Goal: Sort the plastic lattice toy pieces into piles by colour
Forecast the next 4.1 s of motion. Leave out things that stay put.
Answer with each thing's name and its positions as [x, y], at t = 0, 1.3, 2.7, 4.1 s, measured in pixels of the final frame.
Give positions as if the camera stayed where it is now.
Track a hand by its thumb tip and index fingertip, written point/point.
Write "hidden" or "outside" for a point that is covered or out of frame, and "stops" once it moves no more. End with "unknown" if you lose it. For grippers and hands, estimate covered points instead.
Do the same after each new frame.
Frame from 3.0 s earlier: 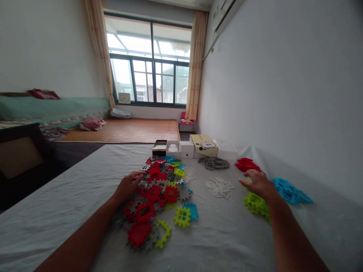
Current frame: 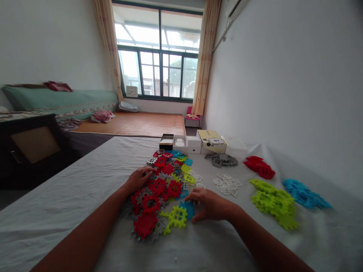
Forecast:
blue square piece: [188, 209] [295, 185] hidden hidden
right hand: [194, 224]/[185, 203] [284, 181]/[287, 176] [273, 187]/[270, 183] [195, 188]/[193, 181]

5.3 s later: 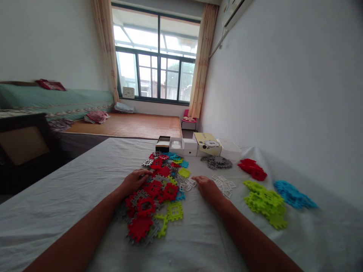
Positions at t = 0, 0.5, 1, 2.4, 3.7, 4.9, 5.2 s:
grey square lattice piece: hidden hidden hidden [184, 188] [184, 188] [184, 188] [188, 194]
right hand: [199, 185]/[192, 180] [201, 181]/[198, 174] [193, 189]/[188, 186] [206, 183]/[199, 180] [192, 191]/[188, 190] [193, 189]/[189, 180] [189, 193]/[184, 188]

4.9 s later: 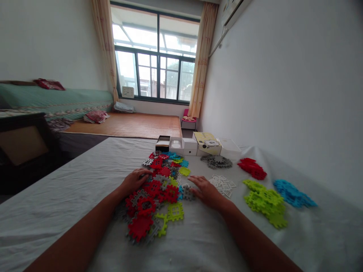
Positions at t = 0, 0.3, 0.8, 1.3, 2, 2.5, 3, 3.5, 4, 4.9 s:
small white lattice piece: hidden hidden [187, 189] [188, 191] [188, 191] [197, 183] hidden hidden hidden hidden
grey square lattice piece: [188, 193] [188, 193] [191, 206] [191, 206] [191, 206] [191, 206] [191, 206] [196, 195] [196, 181] [242, 171]
right hand: [193, 189]/[189, 179] [189, 192]/[184, 187] [193, 188]/[189, 185] [191, 195]/[186, 188] [195, 188]/[191, 182] [197, 184]/[192, 183] [195, 208]/[189, 192] [200, 206]/[192, 189] [200, 186]/[195, 180] [242, 177]/[241, 171]

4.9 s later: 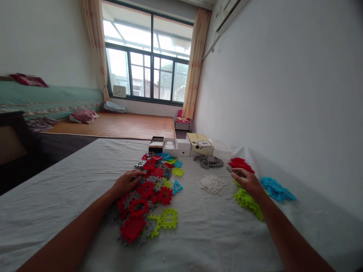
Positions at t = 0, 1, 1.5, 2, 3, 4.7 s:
blue triangular piece: [177, 187] [177, 187] [177, 187] [174, 191] [279, 183] hidden
grey square lattice piece: [232, 170] [215, 160] hidden hidden hidden hidden
right hand: [233, 175]/[232, 171] [212, 162]/[213, 158] [177, 195]/[173, 181] [181, 199]/[180, 189] [274, 177]/[276, 178] unknown

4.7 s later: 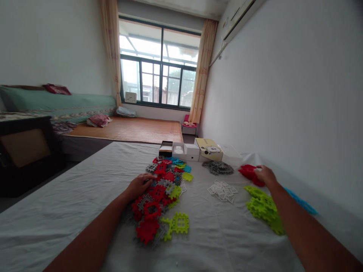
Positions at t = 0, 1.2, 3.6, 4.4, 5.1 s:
red solid toothed piece: [147, 230] [166, 200] [168, 204] hidden hidden
red toothed piece: hidden hidden hidden [167, 178] [180, 198]
left hand: [153, 182]/[156, 180] [154, 178]/[158, 180] [113, 167]/[125, 163] [135, 177]/[141, 181] [138, 177]/[143, 181]

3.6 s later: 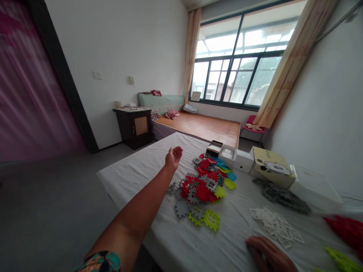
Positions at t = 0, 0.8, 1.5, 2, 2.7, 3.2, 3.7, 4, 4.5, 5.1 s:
red toothed piece: hidden [207, 171] [213, 194] outside hidden hidden hidden hidden hidden hidden
red toothed piece: hidden hidden hidden hidden [217, 176] [215, 178] [241, 198] outside hidden hidden
left hand: [173, 148]/[179, 148] [184, 160]/[188, 165] [186, 161]/[189, 166] [192, 161]/[193, 161] [191, 165]/[193, 166] stops
right hand: [256, 255]/[246, 245] [210, 169]/[207, 167] [216, 194]/[210, 185] outside [213, 180]/[213, 175] [215, 183]/[214, 175] [246, 197]/[245, 194] outside [281, 192]/[279, 184] [229, 179]/[225, 175]

